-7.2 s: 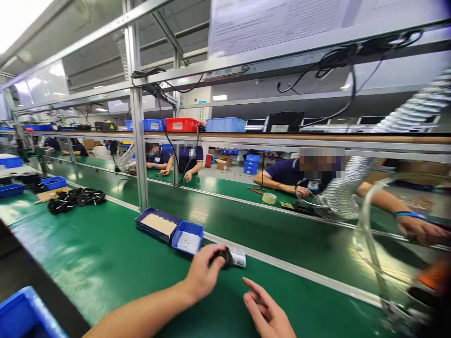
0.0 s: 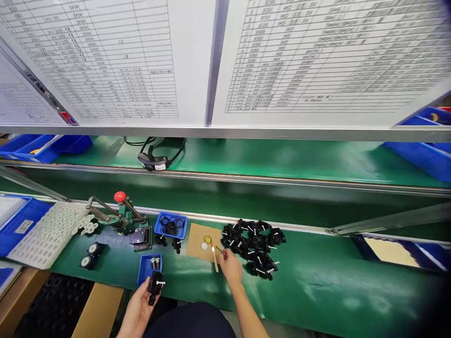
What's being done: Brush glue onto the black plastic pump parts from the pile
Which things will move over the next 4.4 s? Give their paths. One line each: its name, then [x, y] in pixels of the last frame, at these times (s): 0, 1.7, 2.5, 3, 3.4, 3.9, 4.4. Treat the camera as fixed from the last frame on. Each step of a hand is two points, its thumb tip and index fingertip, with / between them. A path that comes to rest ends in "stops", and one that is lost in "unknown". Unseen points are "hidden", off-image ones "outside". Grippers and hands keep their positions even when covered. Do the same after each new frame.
black plastic pump part: [156, 285] [186, 256] [190, 264] [185, 272] [184, 275] [185, 282] [184, 293]
wooden-handled glue brush: hidden [215, 261] [203, 261] [201, 267] [200, 273] [197, 276] [193, 284]
left hand: [153, 281]/[154, 279] [187, 255]/[183, 249] [188, 260]/[185, 255] [182, 260]/[184, 259] [179, 260]/[184, 261] [188, 265]/[181, 277] [188, 276]/[183, 288]
right hand: [220, 254]/[222, 254] [219, 266]/[216, 261] [219, 274]/[213, 274] [219, 281]/[214, 282] [219, 287]/[213, 288] [216, 288]/[208, 288] [209, 287]/[202, 289]

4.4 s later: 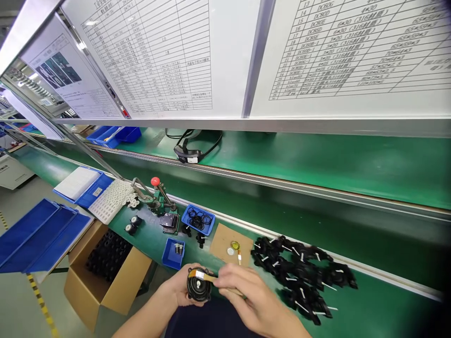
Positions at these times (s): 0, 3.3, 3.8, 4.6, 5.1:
black plastic pump part: [199, 284] hidden [202, 255] stops
black plastic pump part: hidden [210, 274] [213, 293] [204, 309] [209, 274]
wooden-handled glue brush: [209, 279] hidden hidden [215, 320] [242, 290]
left hand: [206, 271]/[200, 280] [209, 277]/[204, 266] [208, 277]/[211, 288] [215, 293]/[203, 299] [204, 267]/[205, 278]

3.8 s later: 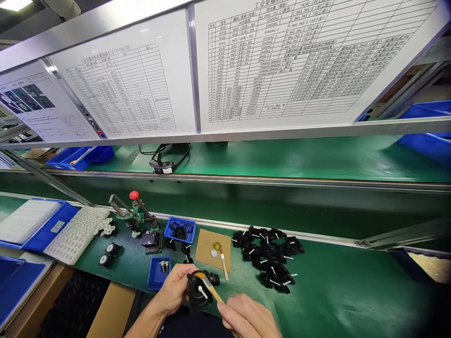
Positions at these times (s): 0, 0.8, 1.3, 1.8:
black plastic pump part: [201, 287] [195, 307] [197, 281] [192, 267]
wooden-handled glue brush: hidden [203, 301] [225, 281] [220, 262]
left hand: [193, 271]/[199, 284] [201, 284]/[193, 298] [190, 273]/[193, 287] [184, 268]/[184, 273]

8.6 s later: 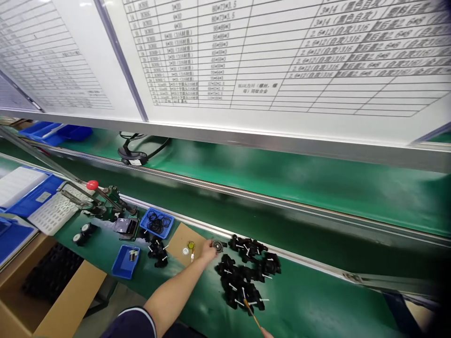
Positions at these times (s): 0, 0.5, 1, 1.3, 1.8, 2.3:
black plastic pump part: [218, 247] [202, 280] [208, 286] [213, 290] [210, 300] [204, 311]
wooden-handled glue brush: hidden hidden [229, 305] [232, 311] [231, 315] [224, 337]
left hand: [220, 247]/[218, 244] [195, 298]/[203, 262] [208, 292]/[210, 275] [212, 294]/[205, 281] [203, 286]/[206, 294] [206, 294]/[197, 306]

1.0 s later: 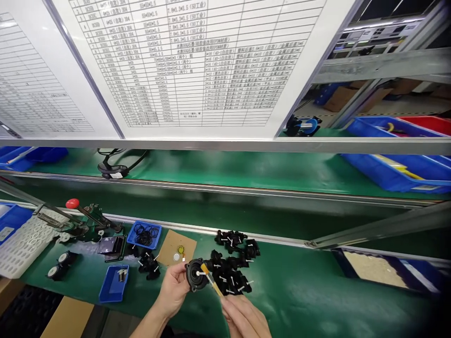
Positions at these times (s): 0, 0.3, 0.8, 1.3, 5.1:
black plastic pump part: [197, 274] [201, 277] [199, 286] [195, 297] hidden
wooden-handled glue brush: [213, 282] [215, 286] [215, 288] [208, 302] hidden
left hand: [196, 279]/[198, 265] [200, 280]/[194, 272] [191, 275]/[196, 283] [194, 280]/[189, 296] [213, 245]/[212, 246]
right hand: [234, 307]/[223, 303] [235, 311]/[225, 304] [233, 314]/[221, 307] [231, 334]/[213, 317] unknown

